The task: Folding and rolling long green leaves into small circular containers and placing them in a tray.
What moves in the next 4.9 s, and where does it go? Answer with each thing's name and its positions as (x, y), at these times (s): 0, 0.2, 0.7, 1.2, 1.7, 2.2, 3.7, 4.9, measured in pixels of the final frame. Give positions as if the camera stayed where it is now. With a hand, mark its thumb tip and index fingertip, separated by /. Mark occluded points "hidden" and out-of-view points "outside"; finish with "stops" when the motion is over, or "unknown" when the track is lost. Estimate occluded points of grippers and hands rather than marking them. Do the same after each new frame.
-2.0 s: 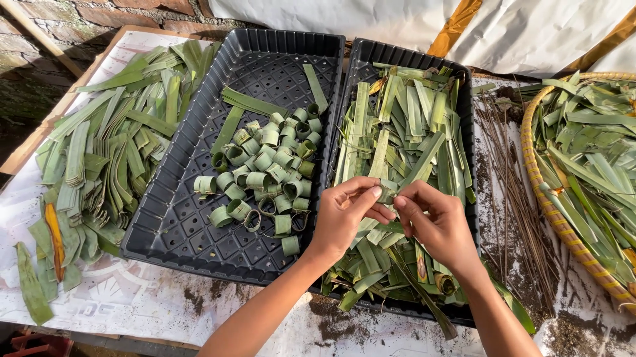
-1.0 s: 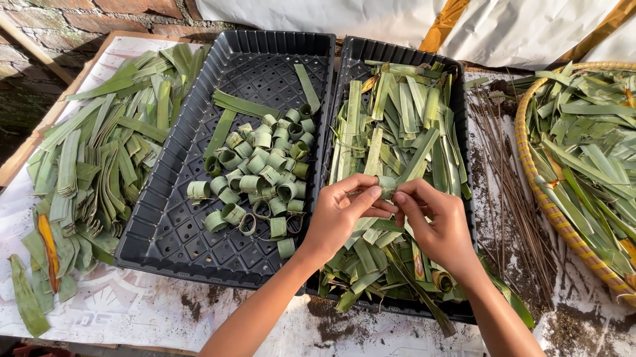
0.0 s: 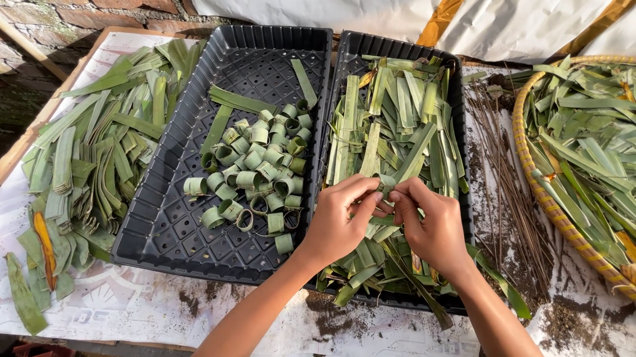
rolled green leaf ring: (385, 184) (384, 184) (383, 185) (384, 187) (384, 194) (385, 184) (387, 184) (298, 156)
left hand: (377, 192)/(386, 191) (380, 193)/(384, 190) (379, 193)/(382, 194) (384, 195)/(384, 201) (382, 210)/(394, 211) (378, 200)/(394, 200) (388, 195)/(392, 201) (293, 165)/(295, 153)
right hand: (399, 193)/(393, 207) (395, 193)/(393, 207) (393, 197)/(387, 205) (395, 196)/(394, 207) (402, 203)/(396, 213) (407, 202)/(400, 206) (401, 190)/(398, 201) (403, 182)/(397, 182)

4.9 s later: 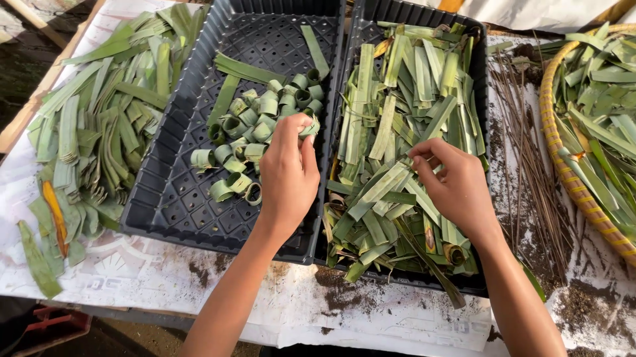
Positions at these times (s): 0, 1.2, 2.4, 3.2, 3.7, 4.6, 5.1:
green leaf strip: hidden hidden (478, 142) (445, 148) (432, 148) (418, 129) (435, 130)
left hand: (304, 137)/(307, 124) (369, 204)/(371, 183) (473, 147)/(474, 141) (450, 147)/(445, 135) (434, 143)/(435, 135) (411, 131)/(423, 123) (415, 130)/(435, 125)
right hand: (420, 158)/(413, 158) (421, 207)/(425, 177) (486, 138)/(460, 158) (473, 118)/(460, 106) (458, 125)/(438, 121) (422, 138)/(414, 127) (433, 132)/(449, 134)

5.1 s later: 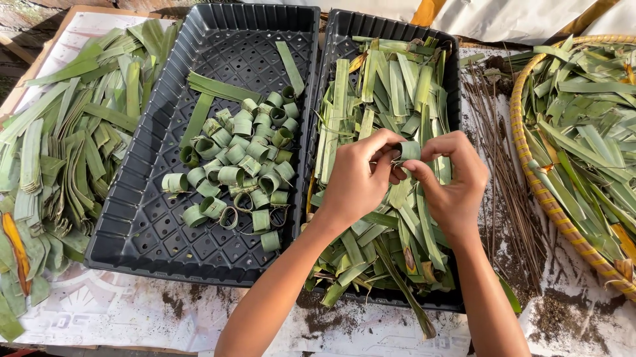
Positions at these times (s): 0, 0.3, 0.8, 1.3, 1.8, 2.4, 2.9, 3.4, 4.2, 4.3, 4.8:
green leaf strip: (408, 152) (412, 152) (416, 149) (404, 149) (424, 169) (410, 148) (371, 128) (383, 148) (405, 147) (397, 145) (411, 157)
thin wooden stick: hidden hidden hidden hidden hidden hidden (399, 194) (406, 202) (407, 209) (411, 212) (421, 224)
left hand: (389, 151)/(408, 147) (386, 154)/(408, 149) (412, 158)/(412, 147) (396, 157)/(396, 149) (420, 177)/(420, 170) (402, 158)/(401, 152) (358, 140)/(367, 134) (360, 144)/(375, 147) (398, 156)/(399, 153) (387, 157)/(391, 156) (396, 166)/(411, 152)
right hand: (406, 154)/(422, 155) (409, 156)/(418, 164) (413, 149)/(419, 158) (473, 195)/(483, 195) (488, 202)/(490, 199) (489, 178)/(491, 174) (427, 205)/(423, 203) (402, 180)/(422, 161) (435, 156)/(443, 159) (447, 160)/(458, 171) (423, 162)/(418, 147)

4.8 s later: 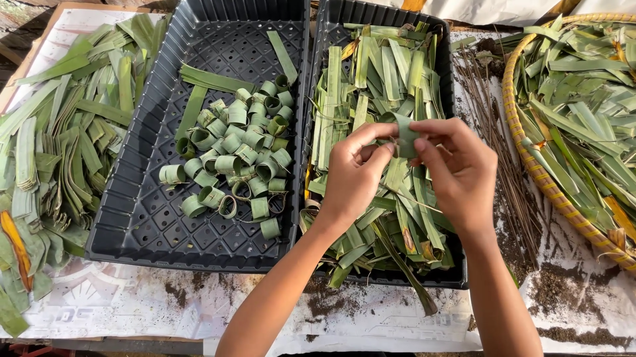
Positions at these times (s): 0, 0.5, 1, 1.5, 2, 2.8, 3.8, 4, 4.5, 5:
green leaf strip: (405, 136) (405, 149) (409, 154) (405, 154) (407, 154) (422, 157) (419, 149) (423, 152) stops
thin wooden stick: (417, 202) (425, 207) (374, 244) (372, 241) (371, 237) (371, 249) (378, 252) (372, 249) (371, 250) (380, 254)
left hand: (391, 146)/(406, 131) (393, 144)/(406, 133) (407, 150)/(418, 154) (389, 145)/(410, 148) (392, 159)/(414, 149) (413, 153)/(419, 151) (416, 153)/(414, 156) (419, 157)/(422, 156) (419, 160)/(426, 156) (414, 157)/(420, 149)
right hand: (417, 140)/(412, 125) (416, 162)/(411, 130) (427, 133)/(427, 112) (416, 149)/(401, 152) (399, 183)/(403, 174) (416, 167)/(432, 159) (426, 156)/(426, 164) (429, 155)/(430, 164) (432, 152)/(438, 158) (436, 148)/(439, 153)

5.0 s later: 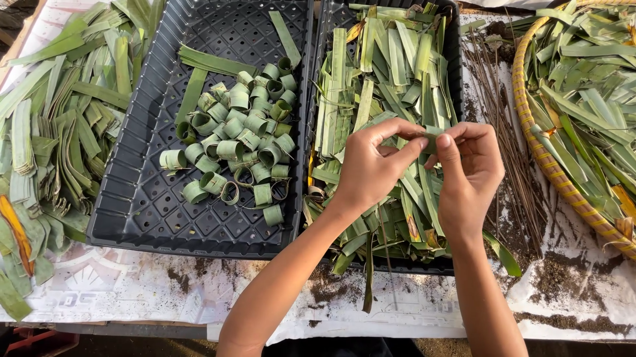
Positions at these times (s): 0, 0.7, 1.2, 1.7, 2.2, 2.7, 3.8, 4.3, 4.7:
green leaf strip: (432, 138) (431, 136) (406, 117) (397, 95) (417, 117) (411, 123) (384, 107) (390, 111) (391, 109)
thin wooden stick: (385, 240) (380, 234) (391, 225) (422, 149) (421, 127) hidden (476, 174) (482, 179) (482, 178)
left hand: (421, 141)/(428, 133) (415, 139)/(418, 133) (400, 117)/(401, 112) (390, 111)/(395, 105) (409, 127)/(418, 131) (405, 129)/(412, 134) (380, 110)/(379, 110) (388, 118)/(389, 118) (387, 117)/(390, 116)
right hand: (445, 131)/(447, 137) (445, 146)/(419, 140) (387, 174)/(390, 165) (446, 143)/(426, 142) (423, 120)/(427, 122) (414, 123)/(422, 121) (407, 123)/(396, 129) (410, 125)/(400, 133) (412, 127)/(400, 134)

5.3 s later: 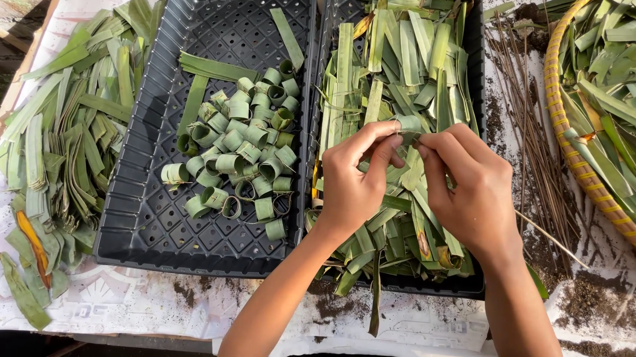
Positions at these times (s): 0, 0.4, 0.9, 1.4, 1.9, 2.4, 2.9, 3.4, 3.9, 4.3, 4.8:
green leaf strip: (408, 128) (401, 141) (399, 152) (398, 145) (390, 142) (380, 128) (369, 154) (390, 137) (385, 136) (390, 150) (227, 134)
thin wooden stick: (519, 214) (522, 193) (512, 202) (507, 204) (399, 151) (456, 176) (506, 144) (524, 199) (510, 201) (411, 143) (430, 189)
left hand: (396, 139)/(403, 132) (391, 139)/(396, 135) (391, 149)/(395, 144) (396, 155)/(396, 148) (387, 143)/(388, 137) (381, 132)/(379, 140) (383, 165)/(380, 167) (388, 140)/(390, 143) (385, 139)/(387, 143) (383, 149)/(384, 148) (226, 146)/(221, 133)
right hand: (428, 146)/(422, 149) (422, 149)/(419, 158) (412, 154)/(416, 172) (407, 151)/(413, 167) (406, 158)/(404, 171) (402, 154)/(404, 157) (424, 151)/(423, 162) (432, 141)/(429, 152) (425, 147)/(422, 154) (402, 150)/(406, 157) (350, 187)/(350, 189)

